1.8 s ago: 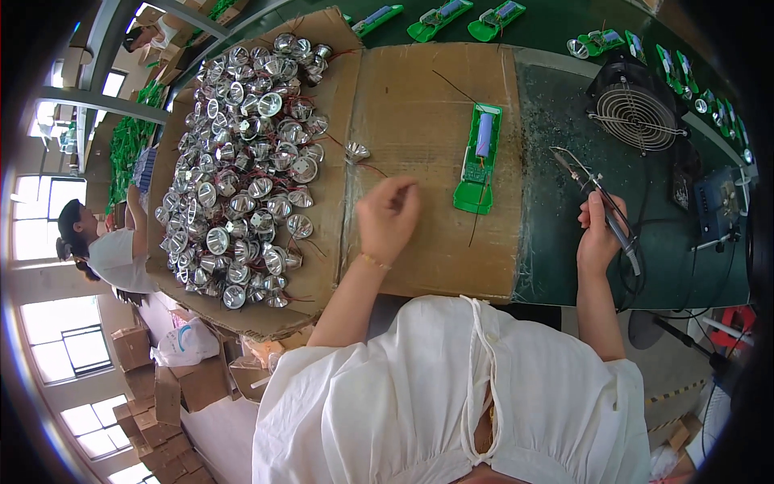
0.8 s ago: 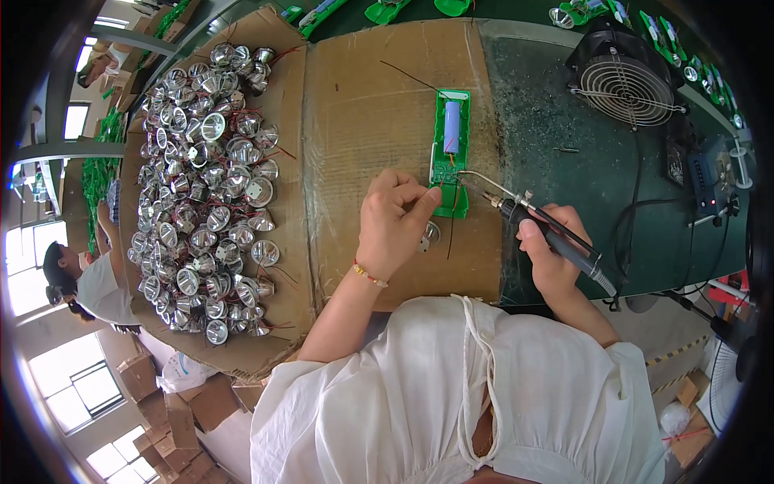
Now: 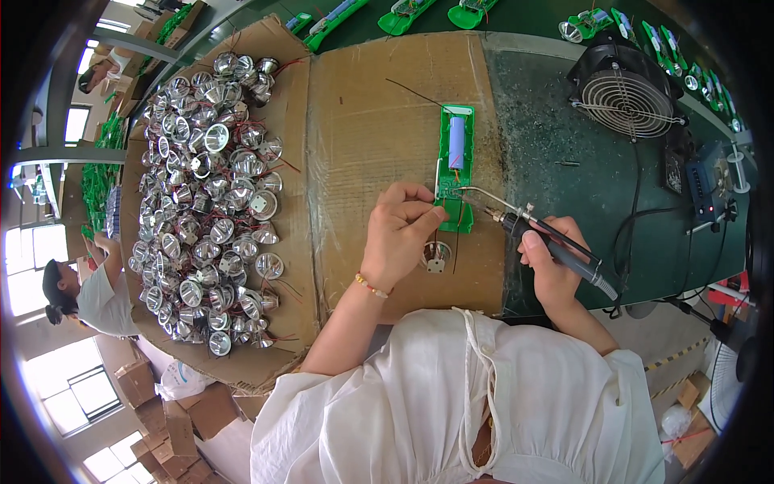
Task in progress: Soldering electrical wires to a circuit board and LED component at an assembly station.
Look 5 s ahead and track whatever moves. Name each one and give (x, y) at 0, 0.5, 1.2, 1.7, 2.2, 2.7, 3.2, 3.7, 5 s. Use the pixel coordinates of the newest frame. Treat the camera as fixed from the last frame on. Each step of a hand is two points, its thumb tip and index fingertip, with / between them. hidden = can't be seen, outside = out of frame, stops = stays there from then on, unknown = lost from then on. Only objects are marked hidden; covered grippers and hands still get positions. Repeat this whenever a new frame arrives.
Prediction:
soldering iron with solder feed tube: (541, 238) (542, 238) (535, 232) (539, 238) (539, 245) (549, 243) (584, 226) (573, 232) (591, 200)
green housing with battery and circuit board: (455, 168) (455, 168) (455, 168) (455, 168) (455, 168) (455, 168) (457, 166) (588, 23) (588, 23)
green housing with battery and circuit board: hidden hidden hidden (505, 7) (505, 7) (505, 7) (505, 7) (505, 7) (428, 123)
green housing with battery and circuit board: hidden hidden hidden (434, 9) (434, 9) (434, 9) (434, 9) (434, 9) (393, 113)
silver LED reflector with wires: (435, 255) (434, 252) (438, 246) (438, 247) (438, 250) (438, 250) (453, 248) (557, 32) (557, 32)
left hand: (440, 212)/(442, 209) (439, 212)/(441, 212) (440, 204)/(440, 209) (441, 206)/(440, 209) (446, 211)/(437, 214) (444, 209)/(435, 214) (431, 212)/(425, 213) (538, 13)/(519, 6) (409, 156)/(401, 160)
right hand: (527, 230)/(534, 226) (530, 231)/(536, 227) (520, 222)/(527, 223) (528, 232)/(534, 228) (522, 238)/(532, 235) (540, 236)/(548, 229) (567, 215)/(575, 214) (553, 223)/(564, 216) (577, 188)/(575, 191)

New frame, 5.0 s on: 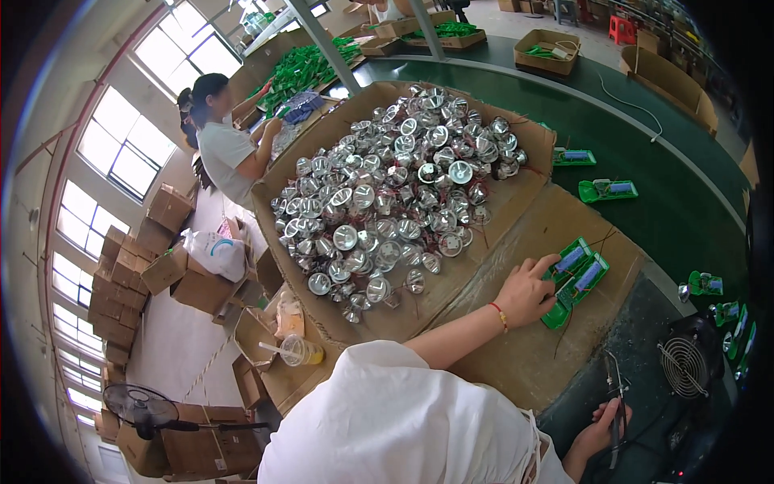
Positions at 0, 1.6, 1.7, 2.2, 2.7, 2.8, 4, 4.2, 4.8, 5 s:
soldering iron with solder feed tube: (618, 411) (621, 406) (620, 409) (617, 413) (617, 413) (613, 415) (590, 386) (591, 390) (588, 385) (588, 377)
green housing with battery and circuit board: (565, 265) (549, 273) stops
left hand: (550, 299)/(544, 297) (485, 274)/(475, 239) (502, 279)/(504, 247) (505, 269)/(509, 262) (499, 243)/(499, 239) (508, 260)/(509, 256) (549, 313)/(544, 311) (546, 319)/(549, 312) (548, 312)/(543, 312) (549, 309)/(543, 307)
right hand: (617, 397)/(613, 399) (620, 392)/(618, 395) (622, 396)/(620, 396) (618, 402)/(619, 400) (618, 405)/(618, 404) (615, 405)/(616, 405) (586, 374)/(593, 374) (587, 377)/(594, 378) (580, 372)/(588, 373) (583, 361)/(589, 363)

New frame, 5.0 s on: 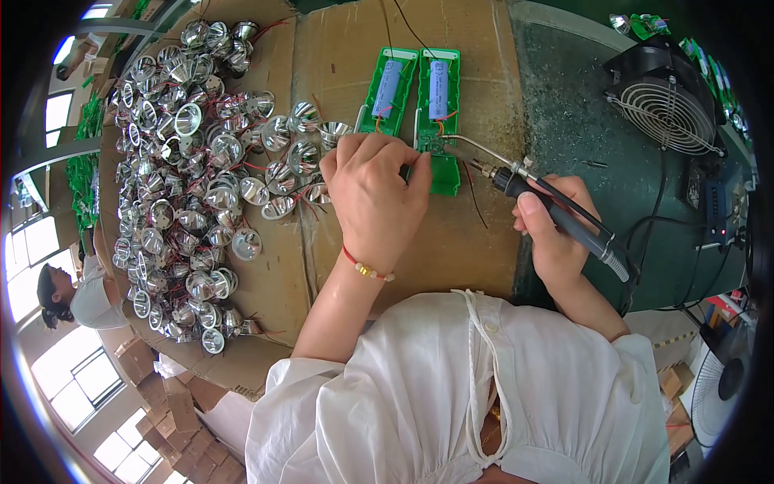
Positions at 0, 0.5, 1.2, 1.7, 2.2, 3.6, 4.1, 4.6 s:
soldering iron with solder feed tube: (547, 208) (554, 201) (603, 221) (608, 225) (609, 212) (547, 267) (554, 268) (558, 264)
green housing with battery and circuit board: (438, 120) (438, 120) (477, 107) outside stops
green housing with battery and circuit board: (383, 106) (383, 106) (383, 106) (383, 106) (459, 185) (448, 176) stops
left hand: (420, 153)/(410, 158) (420, 155)/(411, 164) (471, 124)/(446, 67) outside (461, 152)/(428, 102) (433, 214)/(424, 215) stops
right hand: (523, 194)/(534, 187) (538, 181)/(535, 182) (596, 209)/(595, 208) (597, 212)/(597, 208) (607, 203)/(604, 197) (530, 258)/(540, 247) (539, 256)/(546, 247) (547, 253)/(554, 242)

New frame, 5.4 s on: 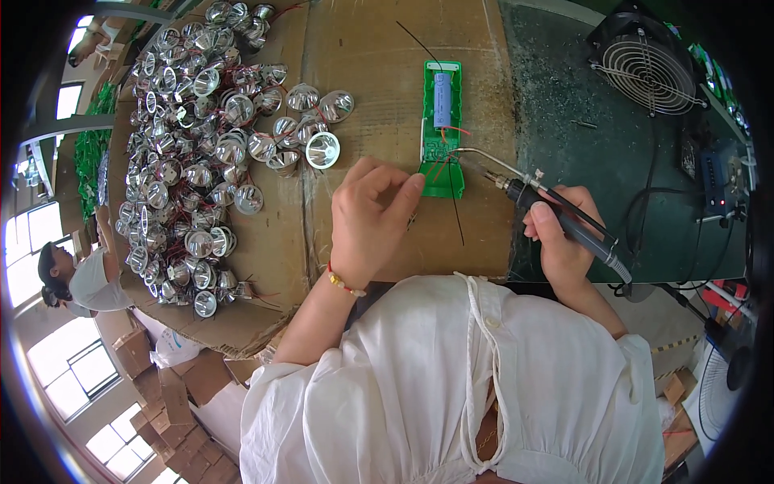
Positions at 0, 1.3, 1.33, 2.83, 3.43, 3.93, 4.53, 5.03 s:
soldering iron with solder feed tube: (553, 214) (594, 183) (592, 181) (598, 183) (571, 205) (567, 203) (577, 201) (573, 194)
green housing with battery and circuit board: (441, 129) (444, 115) (451, 100) outside stops
silver LED reflector with wires: (410, 219) (427, 212) (439, 193) outside stops
left hand: (417, 180)/(406, 185) (425, 168)/(411, 177) (431, 148)/(418, 159) (321, 123)/(305, 125) (441, 147)/(434, 152) (461, 148)/(452, 151) stops
right hand: (535, 203)/(544, 197) (582, 167)/(585, 166) (580, 167)/(584, 166) (588, 170)/(590, 167) (556, 196)/(564, 188) (545, 192)/(555, 188) (560, 192)/(568, 187) (554, 183)/(562, 179)

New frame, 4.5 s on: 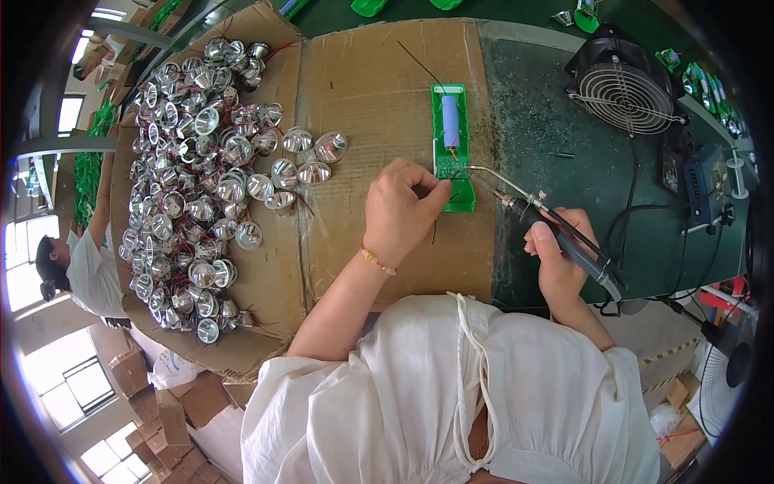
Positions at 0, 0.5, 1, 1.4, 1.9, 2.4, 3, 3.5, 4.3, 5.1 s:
soldering iron with solder feed tube: (553, 231) (549, 224) (545, 218) (539, 219) (555, 220) (566, 203) (558, 212) (574, 193) (547, 235) (543, 220)
green housing with battery and circuit board: (451, 148) (451, 148) (451, 148) (451, 148) (451, 148) (391, 37) outside stops
green housing with battery and circuit board: outside outside outside outside outside outside outside (450, 138) stops
silver LED reflector with wires: hidden hidden hidden hidden hidden (380, 100) (339, 11) stops
left hand: (445, 184)/(434, 187) (440, 187)/(433, 190) (440, 186)/(429, 193) (441, 185)/(430, 193) (439, 182)/(429, 189) (369, 75)/(370, 79) (485, 18)/outside (395, 160)/(362, 143) (423, 182)/(415, 184) (435, 184)/(429, 183)
right hand: (535, 224)/(545, 218) (530, 216)/(539, 210) (529, 208)/(532, 204) (524, 210)/(528, 204) (538, 211)/(545, 204) (554, 190)/(559, 190) (536, 199)/(546, 200) (566, 186)/(568, 184) (530, 225)/(539, 218) (527, 209)/(533, 205)

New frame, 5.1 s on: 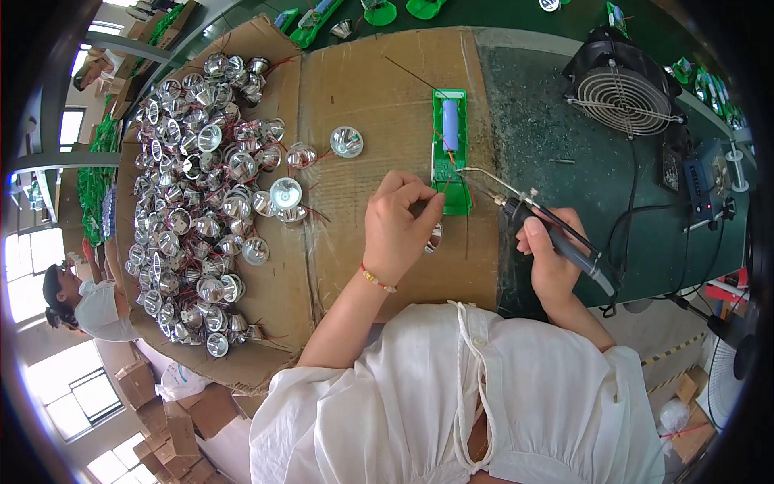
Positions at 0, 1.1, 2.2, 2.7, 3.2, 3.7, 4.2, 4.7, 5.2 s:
soldering iron with solder feed tube: (544, 229) (534, 221) (562, 208) (568, 207) (571, 211) (547, 242) (539, 236) stops
green housing with battery and circuit board: (427, 6) (427, 6) outside (443, 91) (440, 163) stops
silver LED reflector with wires: (433, 238) (431, 234) (496, 18) stops
silver LED reflector with wires: (346, 142) (346, 142) (346, 142) (346, 142) (363, 157) hidden hidden hidden hidden
left hand: (438, 197)/(432, 196) (443, 187)/(434, 193) (477, 10)/outside (454, 140)/(434, 107) (341, 144)/(335, 156) (413, 196)/(412, 193) (426, 195)/(418, 203) (426, 192)/(418, 203) (431, 196)/(421, 203)
right hand: (528, 219)/(534, 214) (517, 213)/(524, 212) (547, 200)/(555, 200) (553, 198)/(557, 197) (559, 201)/(561, 199) (530, 235)/(537, 228) (519, 231)/(529, 224) (517, 229)/(525, 221) (517, 225)/(525, 219)

